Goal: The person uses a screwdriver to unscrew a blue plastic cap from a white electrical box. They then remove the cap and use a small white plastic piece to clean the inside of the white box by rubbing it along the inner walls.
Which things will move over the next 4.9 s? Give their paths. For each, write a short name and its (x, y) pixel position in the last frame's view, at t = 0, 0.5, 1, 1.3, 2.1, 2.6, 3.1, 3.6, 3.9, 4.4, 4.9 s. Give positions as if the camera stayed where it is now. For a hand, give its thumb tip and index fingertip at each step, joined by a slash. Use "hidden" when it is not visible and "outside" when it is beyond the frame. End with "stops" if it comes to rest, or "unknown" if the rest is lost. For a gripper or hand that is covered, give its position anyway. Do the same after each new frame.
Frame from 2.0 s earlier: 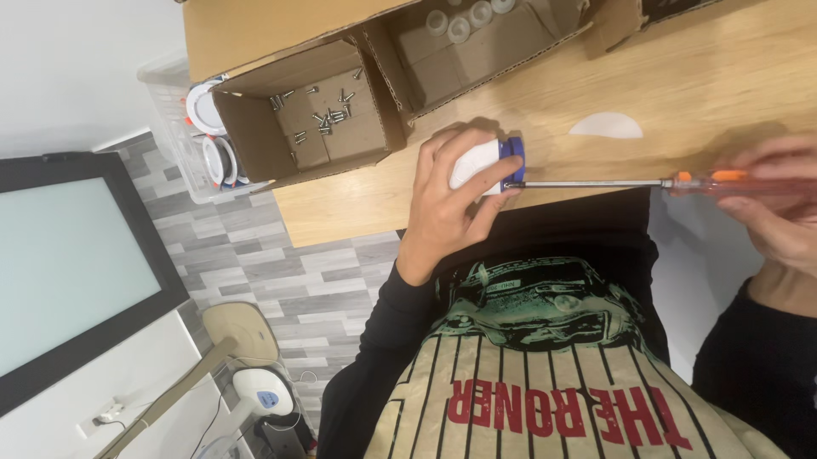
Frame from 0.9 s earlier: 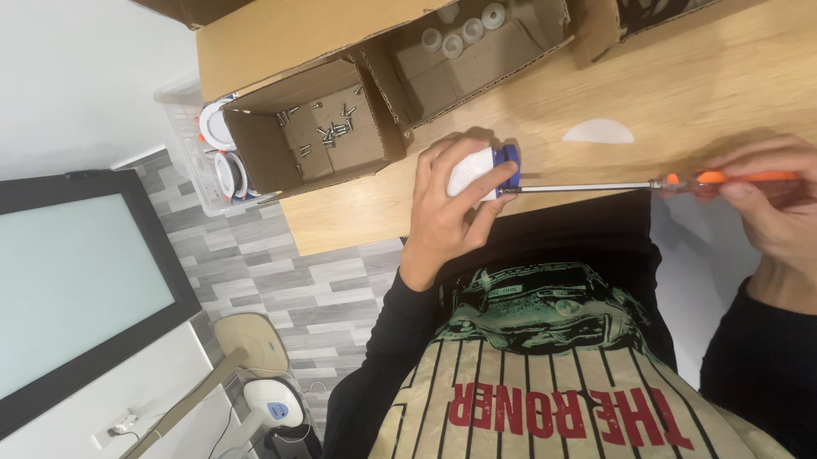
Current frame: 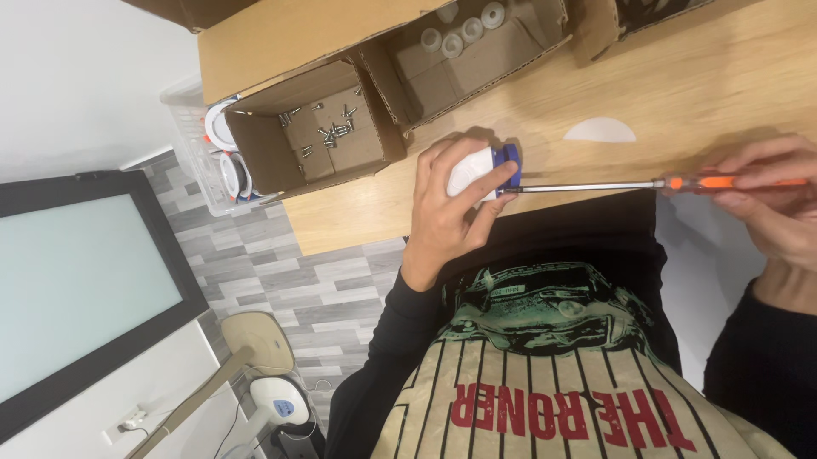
orange-handled screwdriver: (659, 184) (659, 188) (659, 188) (659, 185) (658, 185) (657, 181) (670, 164) (684, 148) (692, 136) (682, 161) (699, 158)
blue socket cap with hinged lid: (508, 166) (508, 166) (509, 167) (508, 166) (507, 166) (507, 168) (499, 168) (499, 184) (499, 184) (499, 184) (497, 163)
small metal screw: (503, 190) (503, 190) (503, 190) (503, 190) (501, 191) (500, 193) (500, 192) (395, 181) (317, 172) hidden hidden
left hand: (512, 188)/(512, 167) (512, 189)/(512, 166) (513, 190)/(511, 167) (511, 189)/(511, 167) (507, 188)/(509, 168) (500, 189)/(510, 167) (508, 188)/(500, 169) (476, 206)/(464, 197) (326, 171)/(311, 183) (506, 212)/(461, 170) (506, 194)/(478, 156)
right hand: (720, 197)/(743, 182) (722, 192)/(726, 175) (739, 180)/(717, 162) (711, 195)/(731, 173) (707, 201)/(721, 165) (715, 190)/(721, 176) (727, 181)/(737, 151) (746, 165)/(763, 163) (771, 154)/(776, 132) (788, 167)/(776, 146) outside/(803, 139)

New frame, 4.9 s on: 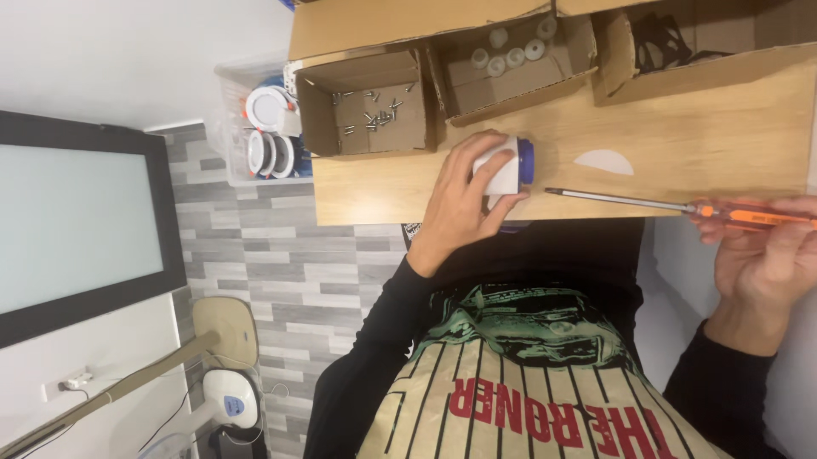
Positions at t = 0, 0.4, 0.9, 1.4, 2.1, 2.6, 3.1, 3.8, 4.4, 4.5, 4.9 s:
orange-handled screwdriver: (689, 208) (686, 211) (668, 213) (659, 212) (664, 224) (665, 235) (667, 244) (653, 232) (651, 228) stops
left hand: (526, 193)/(510, 155) (525, 189)/(511, 178) (522, 191)/(524, 172) (516, 186)/(527, 172) (515, 189)/(528, 170) (521, 195)/(534, 176) stops
right hand: (805, 223)/(776, 206) (799, 223)/(773, 203) (774, 227)/(756, 207) (739, 211)/(738, 202) (770, 224)/(723, 200) unknown

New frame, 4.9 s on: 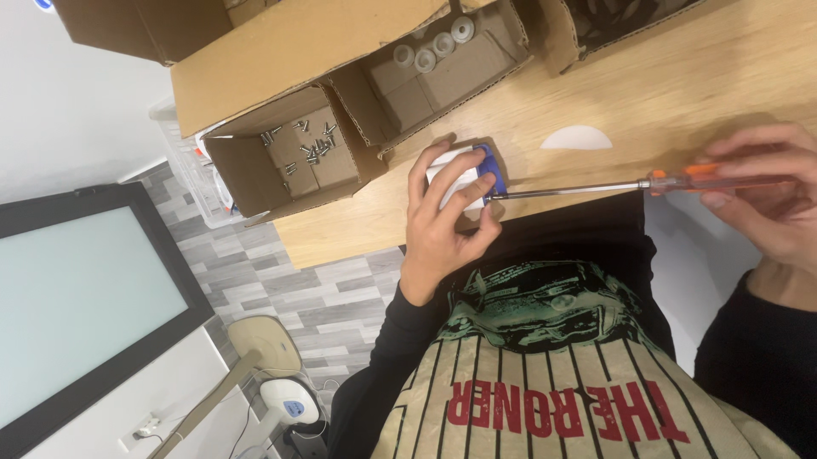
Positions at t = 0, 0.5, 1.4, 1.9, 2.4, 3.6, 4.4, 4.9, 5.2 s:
orange-handled screwdriver: (643, 184) (644, 184) (679, 179) (674, 145) (667, 89) (624, 100) (610, 100) stops
blue socket cap with hinged lid: (489, 170) (489, 169) (478, 172) (484, 175) (484, 175) (470, 183) (489, 226) (398, 225) (399, 246)
white electrical box: (456, 179) (456, 179) (449, 184) (453, 184) (453, 184) (472, 192) (469, 170) stops
small metal screw: (490, 198) (490, 199) (488, 194) (426, 190) hidden hidden hidden hidden hidden
black rubber gasket: hidden hidden hidden hidden hidden hidden (506, 218) (634, 122) outside
left hand: (487, 198)/(491, 184) (484, 197)/(491, 185) (491, 194)/(484, 181) (426, 202)/(417, 202) (272, 184)/(274, 193) (505, 208)/(490, 163) (517, 272)/(498, 219) (431, 254)/(384, 216) (385, 277)/(382, 228)
right hand: (705, 197)/(721, 168) (713, 184)/(721, 161) (726, 192)/(712, 184) unknown

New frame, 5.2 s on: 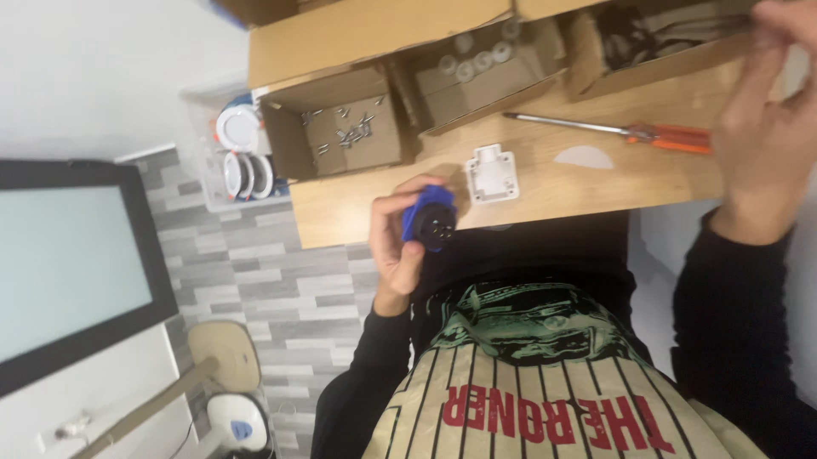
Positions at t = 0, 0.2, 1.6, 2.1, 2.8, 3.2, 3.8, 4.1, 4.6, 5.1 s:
orange-handled screwdriver: (622, 130) (622, 130) (559, 228) (547, 234) (545, 229) (515, 257) (549, 235) (534, 245) (526, 245) (537, 239)
blue socket cap with hinged lid: (430, 219) (431, 220) (448, 219) (452, 218) (454, 213) (452, 218) (454, 206) stops
left hand: (416, 243)/(419, 201) (407, 236)/(423, 199) (430, 214)/(459, 198) (441, 201)/(465, 202) (448, 193)/(472, 197) (446, 201)/(475, 201) (441, 182)/(469, 192) (442, 187)/(466, 194) (440, 189)/(461, 194) (431, 188)/(461, 195)

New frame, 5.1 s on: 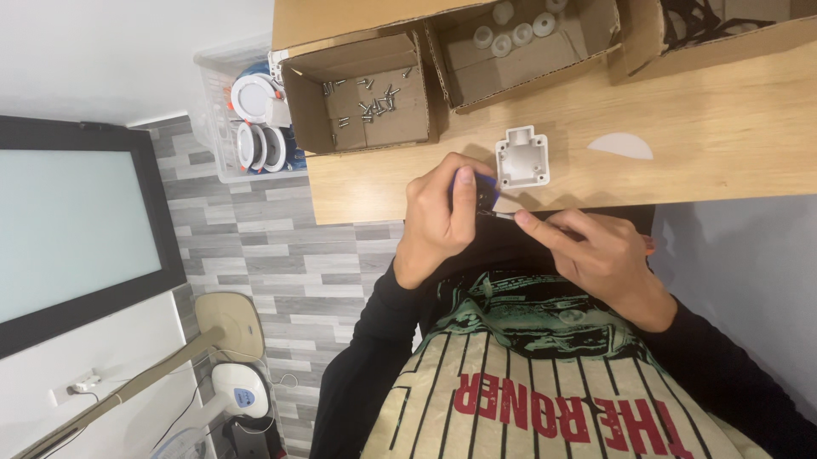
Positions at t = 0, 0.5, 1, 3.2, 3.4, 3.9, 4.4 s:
orange-handled screwdriver: (566, 229) (555, 231) (561, 234) (713, 121) (721, 128) stops
blue socket cap with hinged lid: (481, 191) (483, 196) (480, 202) hidden (507, 391) (666, 164) outside
right hand: (559, 219)/(519, 213) (552, 228)/(519, 220) (540, 229)/(511, 221) (646, 115)/(650, 106) (656, 114)/(668, 103) (762, 224)/(757, 18) (678, 105)/outside

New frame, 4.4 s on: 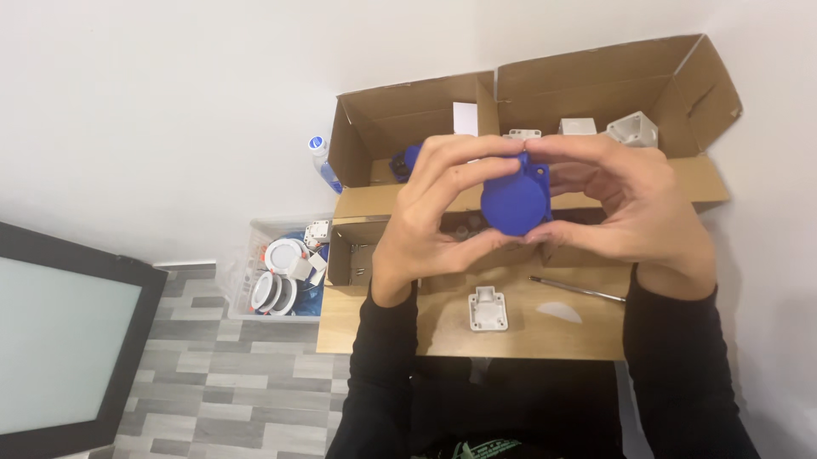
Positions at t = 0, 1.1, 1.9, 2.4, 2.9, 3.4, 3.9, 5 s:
blue socket cap with hinged lid: (516, 199) (488, 176) (495, 166) (499, 153) (506, 146) (499, 149) (499, 148) (377, 143)
left hand: (524, 227)/(515, 167) (444, 143)/(470, 141) (510, 183)/(491, 144) (505, 179)/(488, 123) (482, 166)/(483, 140) (501, 178)/(484, 117) (500, 175)/(491, 116) (382, 159)/(394, 117)
right hand: (532, 244)/(530, 147) (516, 210)/(506, 139) (519, 211)/(511, 127) (516, 157)/(511, 150) (515, 172)/(526, 112) (513, 196)/(525, 106) (520, 153)/(518, 159) (574, 174)/(575, 126)

